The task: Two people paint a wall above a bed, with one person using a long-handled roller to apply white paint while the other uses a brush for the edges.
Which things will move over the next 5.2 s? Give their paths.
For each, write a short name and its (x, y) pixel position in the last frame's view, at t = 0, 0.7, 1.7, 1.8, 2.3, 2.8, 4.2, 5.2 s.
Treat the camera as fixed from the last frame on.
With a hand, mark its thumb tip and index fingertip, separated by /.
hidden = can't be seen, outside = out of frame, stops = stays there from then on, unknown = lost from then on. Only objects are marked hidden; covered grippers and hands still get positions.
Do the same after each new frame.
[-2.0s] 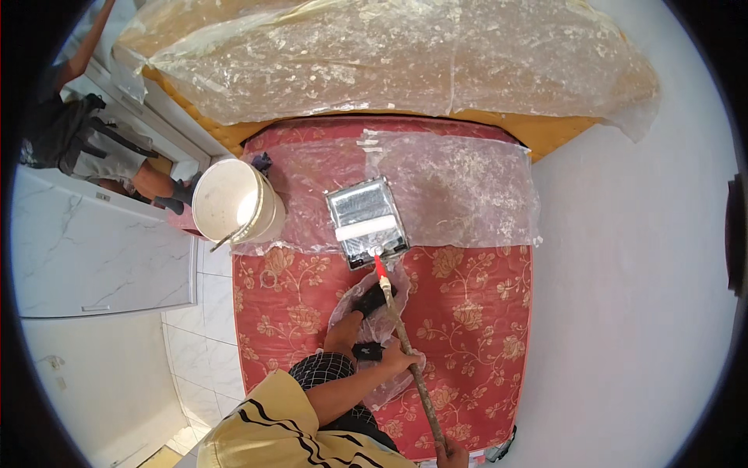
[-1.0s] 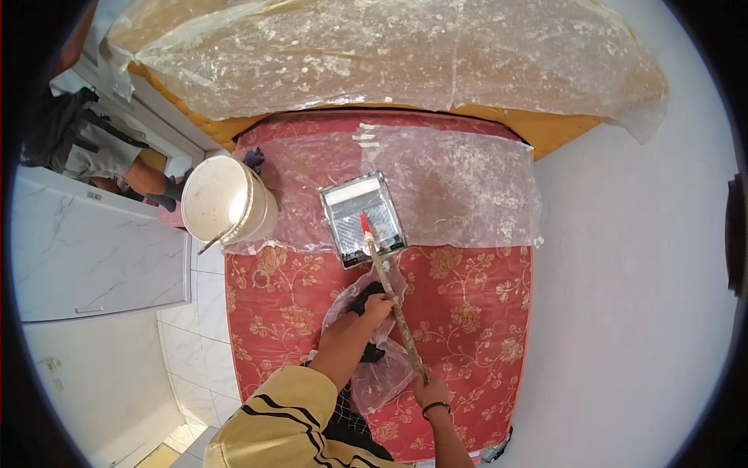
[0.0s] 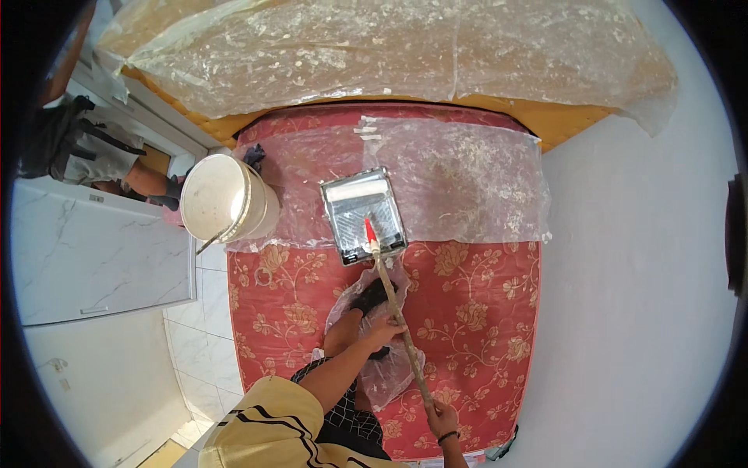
paint roller on a wooden pole: (392, 298) (393, 306) (391, 348) (393, 343) (305, 299) (277, 306) (261, 215) (255, 196)
left hand: (406, 327)/(403, 320) (407, 332)/(404, 329) (362, 237)/(360, 252) (362, 239)/(355, 254) (258, 215)/(265, 214) (264, 276)/(267, 265) (250, 200)/(254, 202) (252, 193)/(255, 194)
right hand: (426, 403)/(429, 405) (428, 411)/(432, 411) outside outside (450, 451)/(459, 438) (377, 415)/(377, 400) (245, 233)/(275, 230) (233, 201)/(256, 197)

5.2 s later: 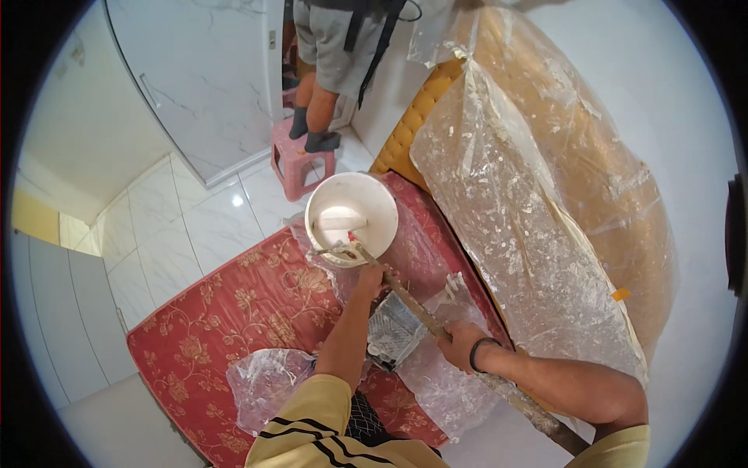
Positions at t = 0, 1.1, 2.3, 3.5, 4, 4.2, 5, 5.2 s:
paint roller on a wooden pole: (411, 303) (420, 338) (395, 442) (370, 424) (356, 442) (356, 435) (359, 427) (370, 423)
left hand: (386, 266)/(386, 266) (412, 318)/(412, 319) (396, 464)/(393, 449) (368, 420)/(369, 415) (353, 440)/(351, 437) (356, 430)/(354, 428) (354, 427)/(354, 425) (370, 416)/(368, 415)
right hand: (438, 339)/(447, 350) (470, 439)/(473, 425) outside outside outside outside outside outside

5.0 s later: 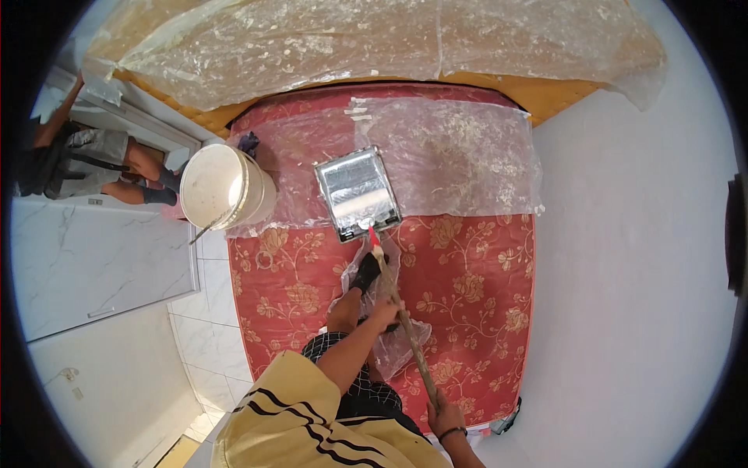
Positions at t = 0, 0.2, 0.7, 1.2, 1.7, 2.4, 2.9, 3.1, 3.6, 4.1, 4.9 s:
paint roller on a wooden pole: (397, 301) (397, 289) (404, 315) (398, 289) (397, 303) (403, 313) (399, 306) (403, 323) (487, 299) (608, 330) (616, 75)
left hand: (403, 303)/(402, 302) (399, 281)/(398, 281) (412, 318)/(409, 317) (403, 286)/(402, 285) (403, 302)/(403, 300) (409, 312)/(408, 311) (390, 274)/(398, 284) (366, 220)/(384, 233) (521, 151)/(505, 164) (685, 233)/(670, 238) (632, 87)/(631, 84)
right hand: (429, 405)/(440, 389) (427, 388)/(437, 371) (440, 425)/(452, 408) (435, 395)/(446, 376) (430, 403)/(440, 388) (436, 415)/(448, 399) (436, 430)/(447, 414) (448, 461)/(452, 460) (452, 457)/(464, 445) (470, 445)/(471, 431) (567, 246)/(561, 247)

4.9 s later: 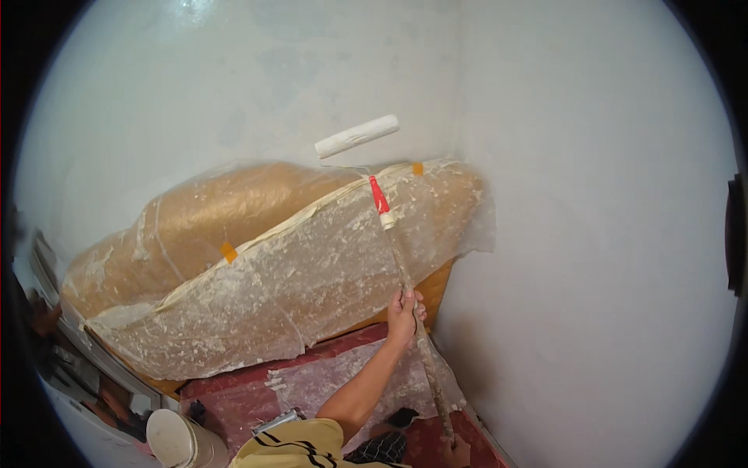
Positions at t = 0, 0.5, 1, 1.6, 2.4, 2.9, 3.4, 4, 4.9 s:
paint roller on a wooden pole: (407, 284) (409, 275) (452, 256) (443, 243) (360, 281) (347, 281) (338, 268) (331, 241) (331, 178)
left hand: (412, 292)/(415, 286) (416, 277)/(417, 278) (459, 244)/(458, 242) (460, 266)/(458, 261) (378, 312)/(378, 304) (363, 308)/(363, 301) (350, 291)/(349, 281) (340, 249)/(338, 236) (331, 147)/(331, 141)
right hand: (445, 438)/(447, 437) (448, 434)/(451, 435) (477, 414)/(476, 418) (473, 386)/(470, 389) (423, 398)/(421, 396) (401, 402)/(399, 400) (386, 401)/(384, 398) (367, 402)/(371, 397) (363, 330)/(367, 343)

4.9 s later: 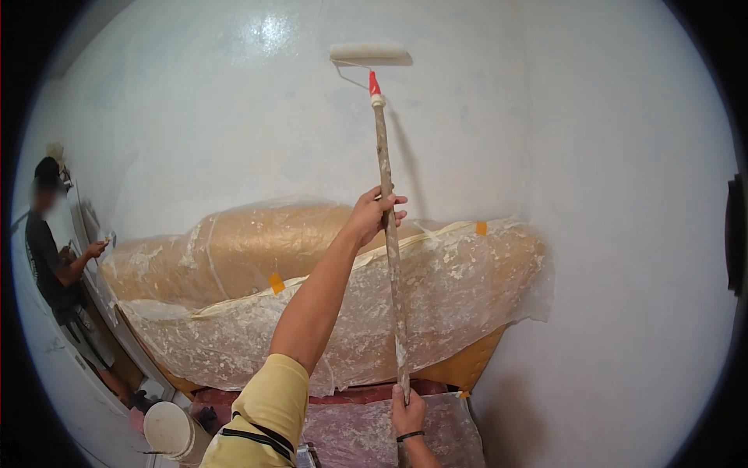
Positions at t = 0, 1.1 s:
paint roller on a wooden pole: (390, 230) (423, 328)
left hand: (393, 198)/(395, 191) (435, 360)/(434, 354)
right hand: (397, 388)/(397, 401) outside

